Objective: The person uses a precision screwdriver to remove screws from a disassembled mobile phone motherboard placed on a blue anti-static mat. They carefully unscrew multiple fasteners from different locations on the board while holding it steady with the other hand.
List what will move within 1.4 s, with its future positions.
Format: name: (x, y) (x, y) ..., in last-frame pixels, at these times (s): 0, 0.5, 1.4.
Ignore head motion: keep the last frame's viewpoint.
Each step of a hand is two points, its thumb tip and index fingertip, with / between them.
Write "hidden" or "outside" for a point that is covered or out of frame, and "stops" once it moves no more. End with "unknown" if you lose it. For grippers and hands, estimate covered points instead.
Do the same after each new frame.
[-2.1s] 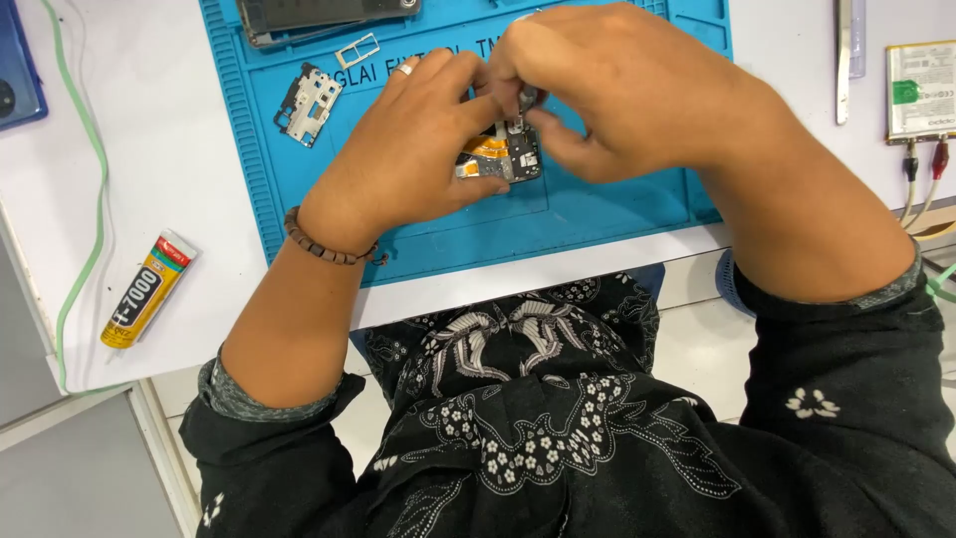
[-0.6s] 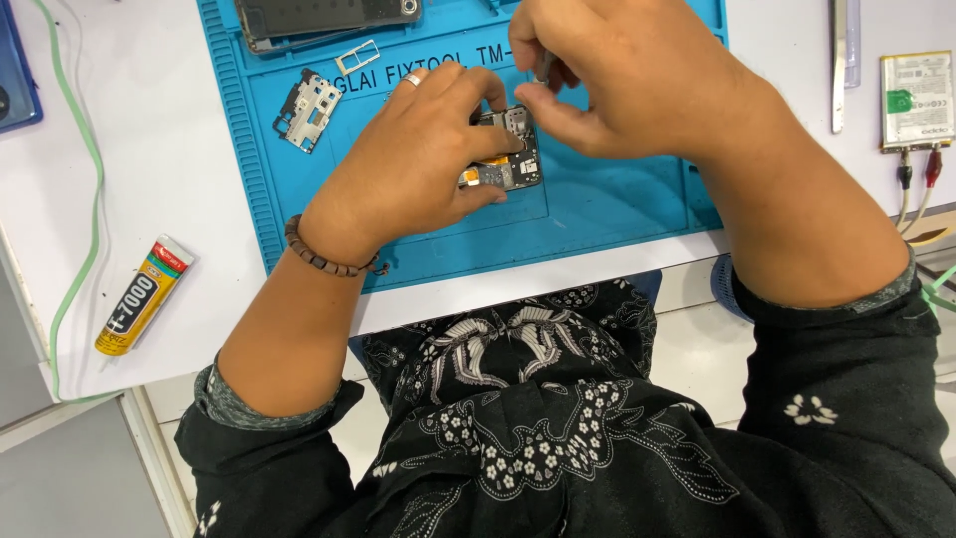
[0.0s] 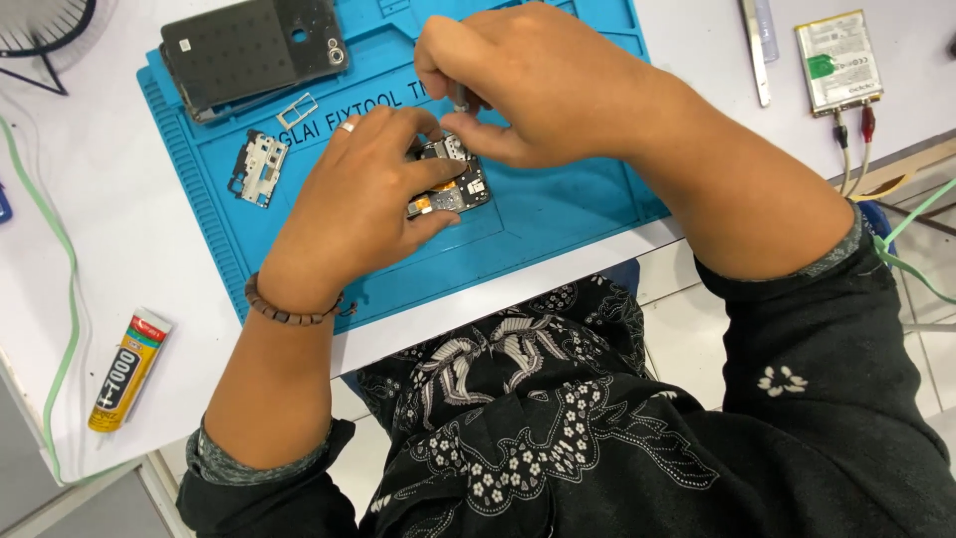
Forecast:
right hand: (455, 115)/(446, 88) (443, 121)/(445, 83) (439, 129)/(438, 92)

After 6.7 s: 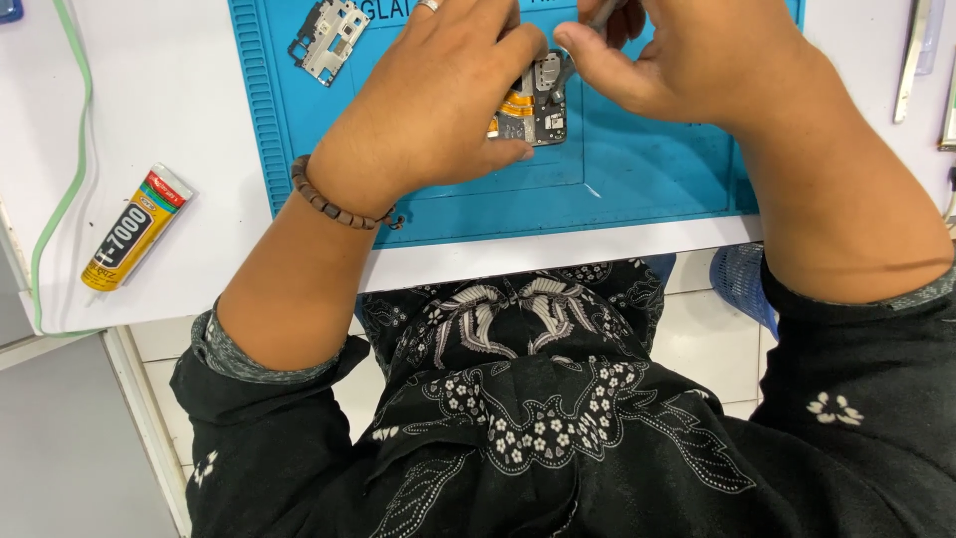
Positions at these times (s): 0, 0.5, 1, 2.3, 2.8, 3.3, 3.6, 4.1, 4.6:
precision screwdriver: hidden (590, 41) (570, 72) (582, 39) (580, 48) (577, 58) (586, 33) (578, 54) (587, 36)

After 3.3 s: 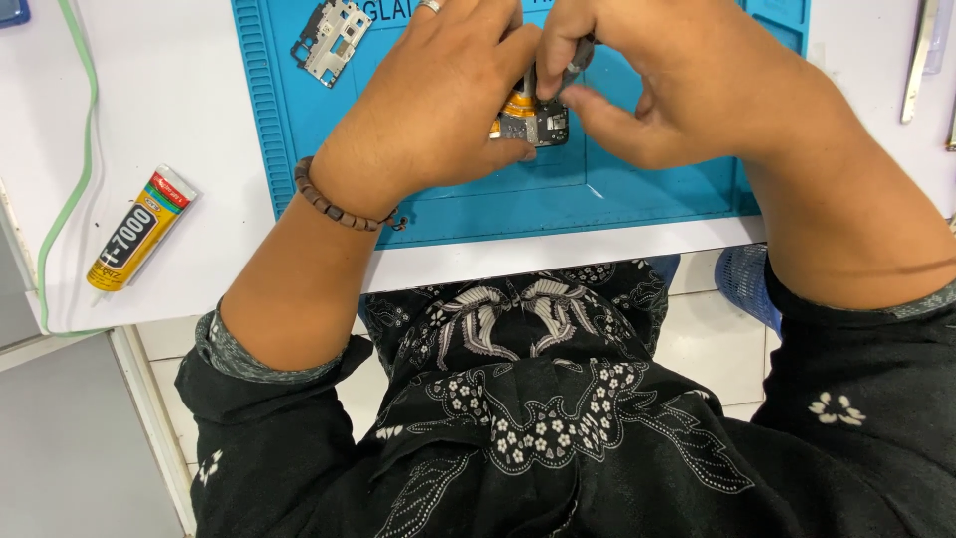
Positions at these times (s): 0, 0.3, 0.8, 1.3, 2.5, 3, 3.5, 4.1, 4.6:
precision screwdriver: (578, 60) (587, 35) (579, 55) (589, 37) hidden hidden hidden hidden hidden
opened phone with orange flex cables: (512, 108) (513, 108) (512, 108) (513, 106) (478, 106) (478, 106) (478, 106) (514, 132) (513, 144)
left hand: (529, 143)/(529, 70) (527, 139)/(523, 72) (532, 146)/(531, 66) (531, 146)/(519, 70) (542, 89)/(511, 84) (419, 8)/(413, 28) (435, 7)/(437, 12) (545, 164)/(551, 75) (548, 147)/(555, 94)
right hand: (581, 89)/(556, 72) (540, 94)/(592, 30) (593, 85)/(558, 68) (569, 67)/(585, 39) unknown

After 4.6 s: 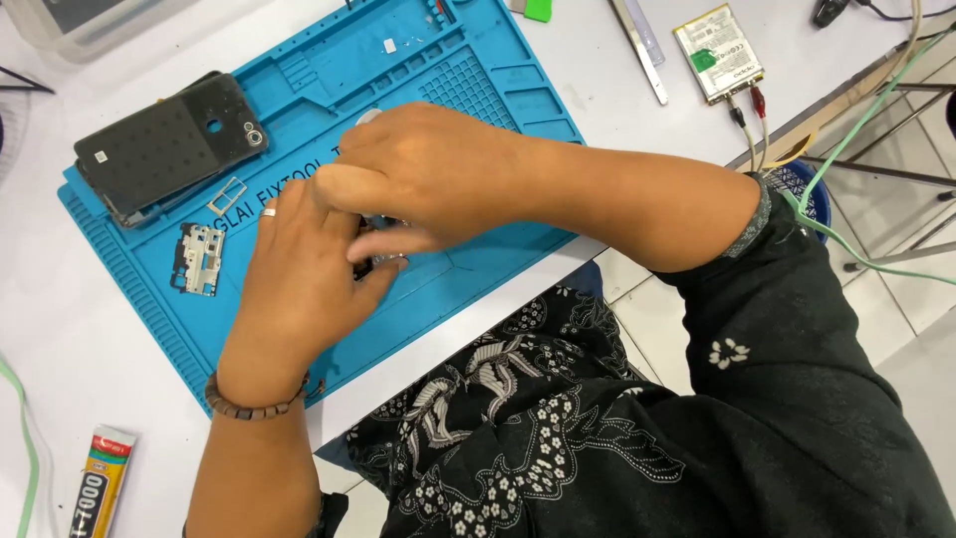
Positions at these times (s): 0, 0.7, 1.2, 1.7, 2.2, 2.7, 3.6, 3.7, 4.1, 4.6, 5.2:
opened phone with orange flex cables: (369, 257) (382, 256) (383, 247) (386, 244) (385, 248) (380, 248) (380, 250) (376, 247) (382, 250) (384, 228) (378, 239)
left hand: (391, 251)/(373, 211) (397, 254)/(378, 213) (405, 255)/(390, 206) (408, 254)/(391, 205) (410, 247)/(388, 205) (414, 241)/(393, 197) (419, 250)/(393, 197) (417, 246)/(390, 210) (420, 249)/(400, 196) (410, 244)/(389, 217) (411, 242)/(389, 219)
right hand: (344, 250)/(361, 203) (352, 244)/(376, 200) (399, 228)/(387, 214) (382, 222)/(387, 211) (360, 216)/(380, 196) (356, 233)/(373, 190) (360, 215)/(382, 194) (376, 208)/(381, 199) (355, 234)/(377, 191) (363, 242)/(378, 197) (379, 231)/(377, 201)

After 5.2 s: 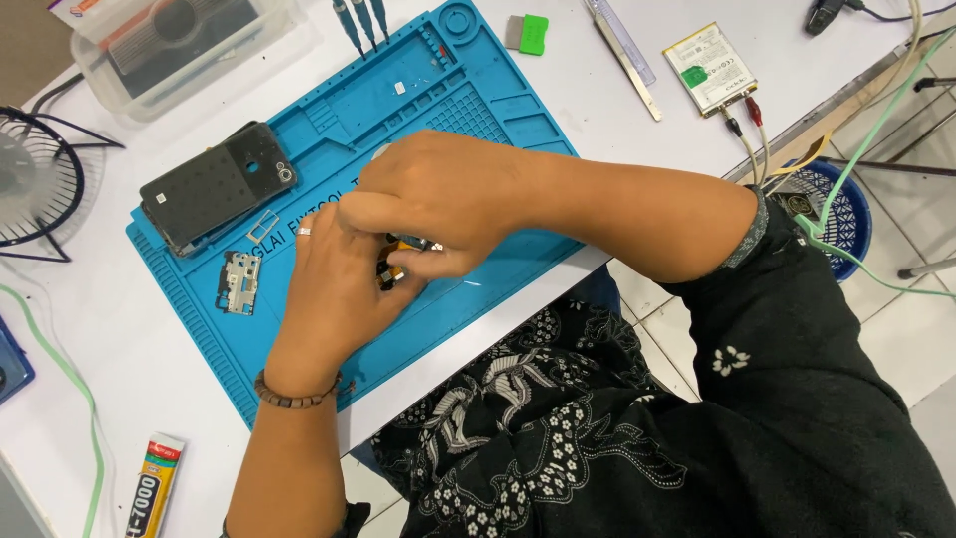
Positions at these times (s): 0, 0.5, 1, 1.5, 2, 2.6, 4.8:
precision screwdriver: hidden hidden hidden hidden hidden (401, 221) (487, 182)
left hand: (422, 262)/(401, 242) (428, 265)/(402, 229) (430, 271)/(406, 221) (430, 270)/(407, 217) (424, 272)/(400, 225) (435, 272)/(403, 221) (421, 268)/(383, 211)
right hand: (388, 253)/(385, 226) (396, 232)/(385, 224) (380, 235)/(383, 215) (368, 251)/(383, 210) (400, 248)/(386, 219) (414, 231)/(387, 218) (468, 179)/(488, 174)

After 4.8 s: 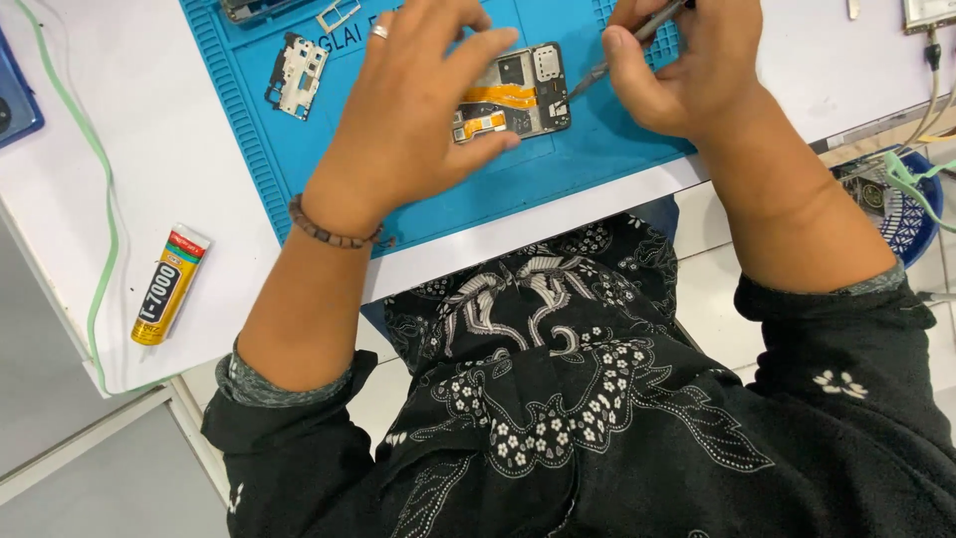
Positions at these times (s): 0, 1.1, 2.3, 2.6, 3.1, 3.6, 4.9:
precision screwdriver: (635, 37) hidden (596, 92) (583, 55) (569, 65) (561, 54) (580, 48)
opened phone with orange flex cables: (493, 99) (506, 107) (507, 107) (484, 91) (485, 91) (482, 95) (470, 95)
left hand: (517, 129)/(504, 38) (517, 152)/(528, 69) (518, 146)/(521, 63) (503, 128)/(496, 49) (503, 134)/(494, 50) (492, 138)/(480, 55) (488, 146)/(475, 49)
right hand: (612, 27)/(642, 26) (558, 88)/(587, 62) (597, 100)/(590, 83) (538, 87)/(592, 41) (571, 90)/(568, 50) (561, 64)/(557, 49) (537, 66)/(565, 34)

